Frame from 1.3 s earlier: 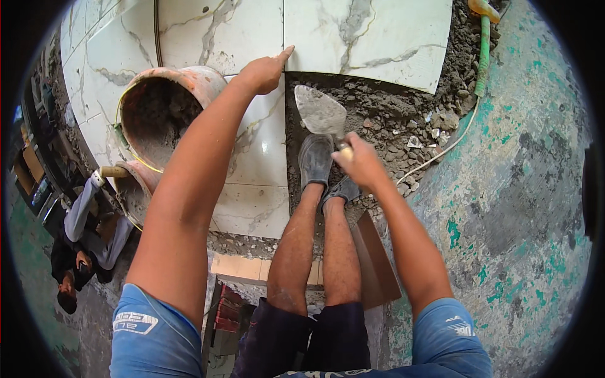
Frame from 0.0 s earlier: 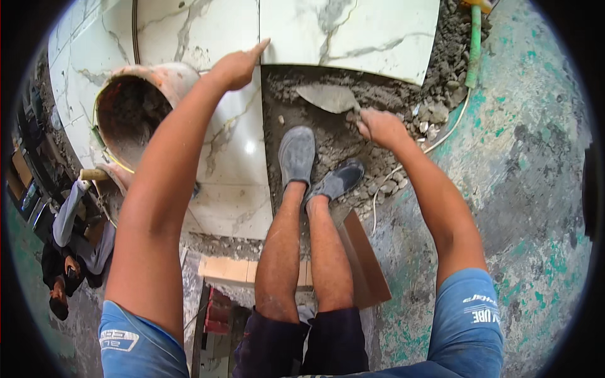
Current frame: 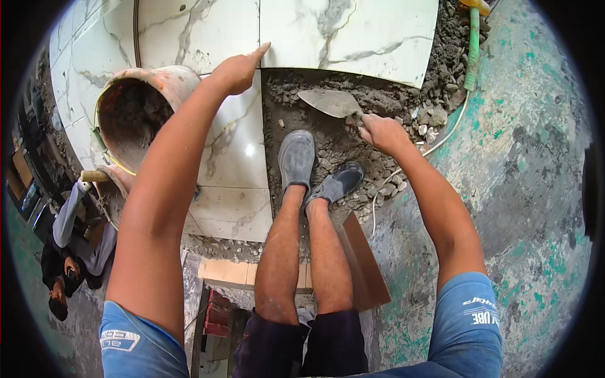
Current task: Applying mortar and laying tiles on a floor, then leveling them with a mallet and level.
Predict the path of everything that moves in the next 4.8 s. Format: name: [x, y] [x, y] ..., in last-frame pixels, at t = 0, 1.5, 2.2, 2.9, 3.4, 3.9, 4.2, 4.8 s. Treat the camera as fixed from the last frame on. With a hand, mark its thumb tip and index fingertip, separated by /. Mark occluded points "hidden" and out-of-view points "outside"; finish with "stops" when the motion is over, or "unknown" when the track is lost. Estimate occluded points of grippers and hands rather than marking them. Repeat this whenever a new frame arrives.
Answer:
steel trowel with pale wooden handle: [348, 110] [376, 93] [382, 146] [420, 127] [370, 226] [398, 277] [396, 272] [383, 270]
left hand: [244, 68]/[270, 41] [244, 195]/[236, 161] [237, 219]/[227, 185] [245, 227]/[234, 194] [236, 260]/[227, 233] [228, 304]/[223, 297] [234, 329]/[228, 316] [214, 358]/[218, 351]
right hand: [361, 127]/[368, 120] [359, 99]/[367, 105] [379, 166]/[385, 168] [420, 147]/[422, 152] [370, 237]/[375, 235] [388, 294]/[395, 284] [386, 291]/[397, 279] [373, 284]/[383, 271]

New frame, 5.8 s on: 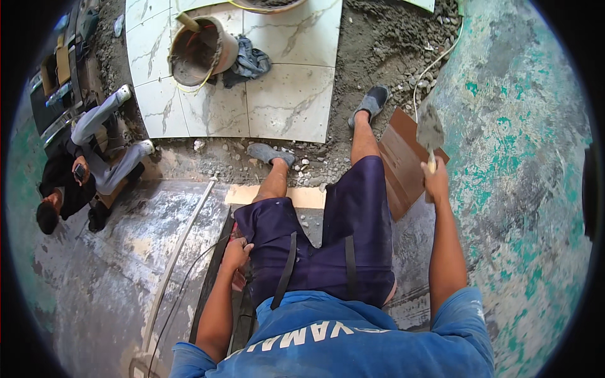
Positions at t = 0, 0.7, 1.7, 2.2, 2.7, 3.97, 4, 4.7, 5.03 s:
steel trowel with pale wooden handle: [431, 144] [362, 159] [324, 134] [312, 147] [333, 80] [253, 128] [251, 125] [225, 115] [225, 115]
right hand: [424, 162]/[431, 158] [362, 172]/[375, 165] [343, 136]/[339, 131] [329, 148]/[327, 146] [348, 92]/[347, 87] [263, 141]/[267, 135] [258, 138]/[263, 133] [274, 106]/[277, 96] [370, 169]/[381, 162]

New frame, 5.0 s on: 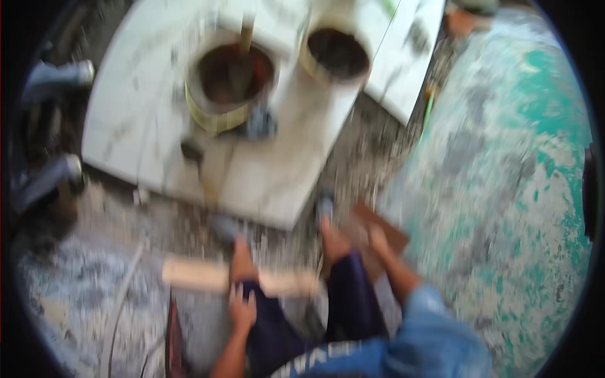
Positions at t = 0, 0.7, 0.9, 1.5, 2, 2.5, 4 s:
bright green spirit level: [388, 8] [388, 8] [388, 8] outside [386, 3] hidden [281, 208]
left hand: [255, 305]/[242, 296] [315, 188]/[299, 177] [326, 157]/[306, 145] [313, 123]/[297, 117] [316, 103]/[305, 95] [315, 92]/[306, 85] [296, 190]/[294, 201]
right hand: [360, 248]/[366, 242] [419, 105]/[423, 99] [414, 69]/[419, 65] [387, 14]/[391, 8] [390, 30]/[387, 26] [383, 34]/[383, 16] [306, 174]/[298, 173]

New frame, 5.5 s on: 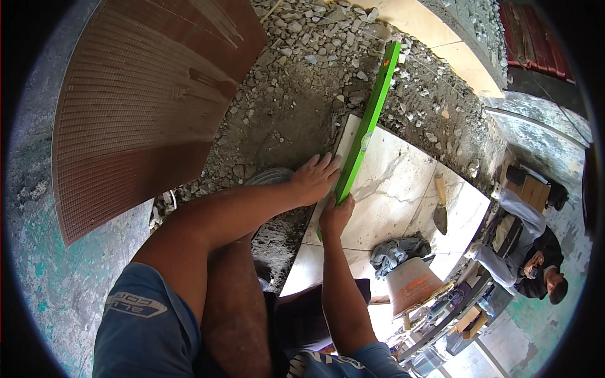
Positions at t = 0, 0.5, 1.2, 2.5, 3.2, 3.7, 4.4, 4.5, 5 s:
bright green spirit level: [365, 134] [364, 133] hidden [365, 135] [442, 171] [440, 160] stops
left hand: [323, 186]/[339, 167] [321, 187]/[338, 168] [323, 185]/[340, 167] [322, 184]/[340, 170] [310, 197]/[329, 171] [297, 199]/[314, 171] unknown

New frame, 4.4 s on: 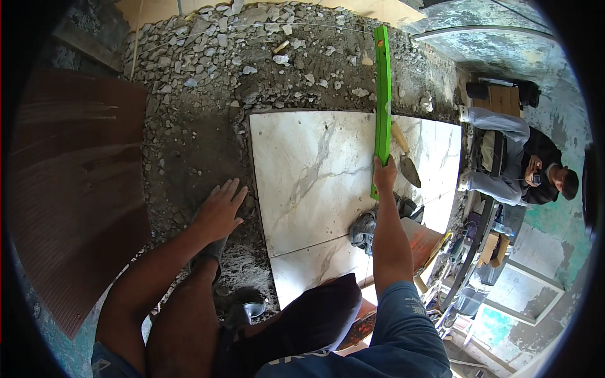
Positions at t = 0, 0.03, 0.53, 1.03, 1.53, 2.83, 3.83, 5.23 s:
bright green spirit level: [384, 112] [384, 111] [383, 111] [362, 121] [283, 137] [290, 144] [258, 140] [302, 138]
right hand: [377, 156]/[383, 157] [377, 156]/[383, 157] [377, 157]/[383, 157] [345, 184]/[352, 183] [292, 211]/[300, 201] [288, 218]/[296, 211] [268, 212]/[278, 203] [298, 217]/[308, 212]

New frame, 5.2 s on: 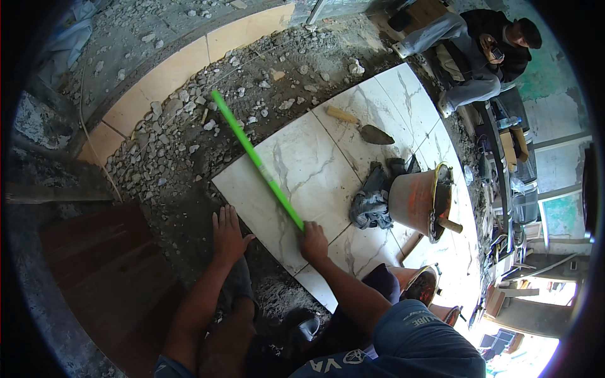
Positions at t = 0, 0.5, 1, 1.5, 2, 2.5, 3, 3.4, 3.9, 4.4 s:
bright green spirit level: [265, 170] [298, 137] [301, 124] [301, 121] [301, 118] [300, 119] [293, 150] [296, 150] [318, 150] [317, 155]
right hand: [298, 232]/[305, 224] [322, 203]/[331, 198] [323, 184]/[330, 181] [323, 181]/[330, 178] [322, 176]/[329, 173] [321, 177]/[329, 174] [316, 213]/[325, 207] [318, 213]/[327, 207] [330, 212]/[341, 204] [292, 230]/[303, 210]

